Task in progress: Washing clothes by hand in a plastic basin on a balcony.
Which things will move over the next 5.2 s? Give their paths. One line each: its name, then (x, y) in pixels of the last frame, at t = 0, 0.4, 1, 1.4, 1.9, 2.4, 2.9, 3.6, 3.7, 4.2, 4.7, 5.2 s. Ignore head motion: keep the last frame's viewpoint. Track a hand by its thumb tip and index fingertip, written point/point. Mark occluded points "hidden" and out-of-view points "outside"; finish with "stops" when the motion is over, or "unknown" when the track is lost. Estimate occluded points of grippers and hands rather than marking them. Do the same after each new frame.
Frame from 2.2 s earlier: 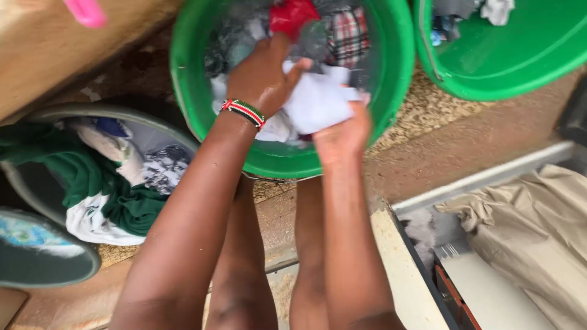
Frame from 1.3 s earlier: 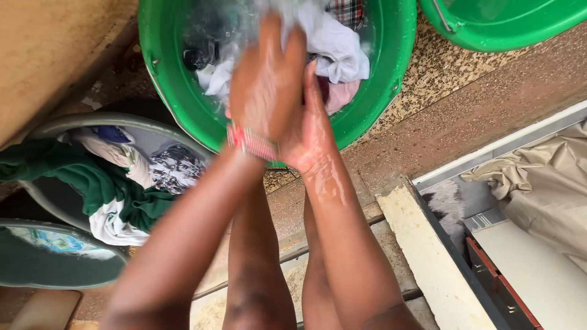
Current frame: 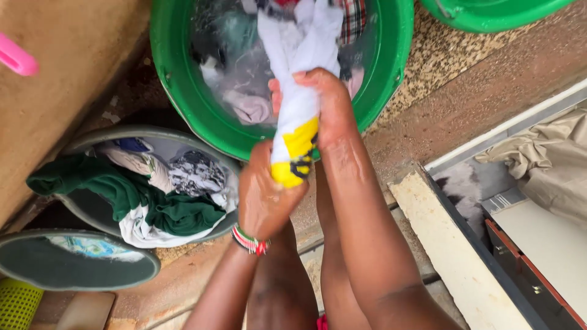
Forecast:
white garment with yellow and black print: (298, 96) (314, 104) (304, 121) (295, 113) (263, 118) (270, 98) (380, 110) (456, 33) hidden hidden hidden hidden
grey, red and green patterned garment: (284, 4) (284, 4) (284, 4) (284, 4) (284, 4) (284, 4) (284, 4) (284, 4) (284, 4) (284, 4) (265, 4) (243, 30)
left hand: (301, 167)/(279, 138) (305, 185)/(334, 157) (231, 36)/(283, 27) (194, 14)/outside (263, 51)/(254, 44) (194, 16)/outside (365, 186)/(362, 99) (470, 40)/(458, 19) (465, 43)/(453, 26) (294, 49)/(298, 44) outside (232, 42)/(205, 28)
right hand: (303, 74)/(283, 75) (324, 78)/(281, 67) (318, 109)/(251, 96) (307, 88)/(263, 100) (239, 128)/(242, 103) (262, 113)/(259, 86) (437, 91)/(385, 61) (482, 87)/(481, 57) (473, 83)/(468, 52) (400, 76)/(386, 59) (336, 71)/(325, 58) (317, 63)/(303, 54)

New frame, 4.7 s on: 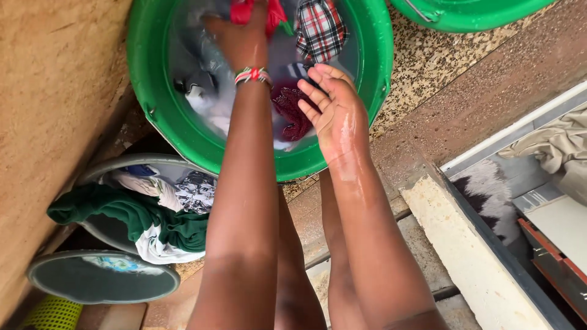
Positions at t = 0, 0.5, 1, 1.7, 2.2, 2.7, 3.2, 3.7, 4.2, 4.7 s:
grey, red and green patterned garment: (259, 15) (236, 46) (266, 36) (286, 88) (275, 50) (275, 127) (280, 116) (288, 108) (285, 125) (278, 133)
left hand: (258, 5)/(208, 12) (229, 57)/(202, 48) (273, 54)/(260, 43) (269, 97)/(267, 97) (258, 65)/(250, 44) (286, 196)/(280, 171) (258, 175)/(255, 154) (298, 163)/(281, 141) (272, 217)/(287, 201) (192, 72)/(238, 47)
right hand: (329, 80)/(320, 66) (307, 75)/(294, 65) (309, 75)/(300, 60) (304, 96)/(303, 70) (296, 93)/(293, 77) (309, 64)/(250, 66) (287, 92)/(274, 91) (287, 91)/(284, 94) (311, 92)/(249, 91) (290, 120)/(251, 134)

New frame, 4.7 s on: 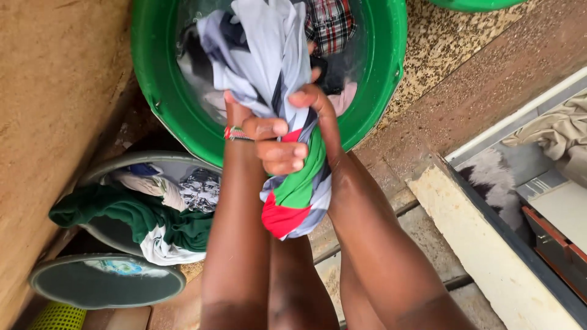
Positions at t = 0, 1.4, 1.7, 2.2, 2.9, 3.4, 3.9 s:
grey, red and green patterned garment: (284, 115) (262, 89) (280, 84) (395, 78) (413, 11) hidden hidden
pale pink garment: (343, 97) (343, 97) (343, 97) (343, 97) (343, 97) (336, 101) (331, 104)
maroon cloth: (299, 97) (299, 97) (299, 97) (299, 97) (299, 97) (299, 97) (274, 108)
left hand: (197, 54)/(242, 30) (214, 66)/(186, 38) (306, 143)/(252, 72) (477, 72)/outside outside (295, 123)/(276, 115) (255, 83)/(251, 73)
right hand: (300, 95)/(261, 112) (256, 87)/(243, 94) (312, 84)/(297, 63) (490, 89)/(435, 59) (446, 76)/(429, 55) (322, 109)/(324, 97) (328, 104)/(322, 92)

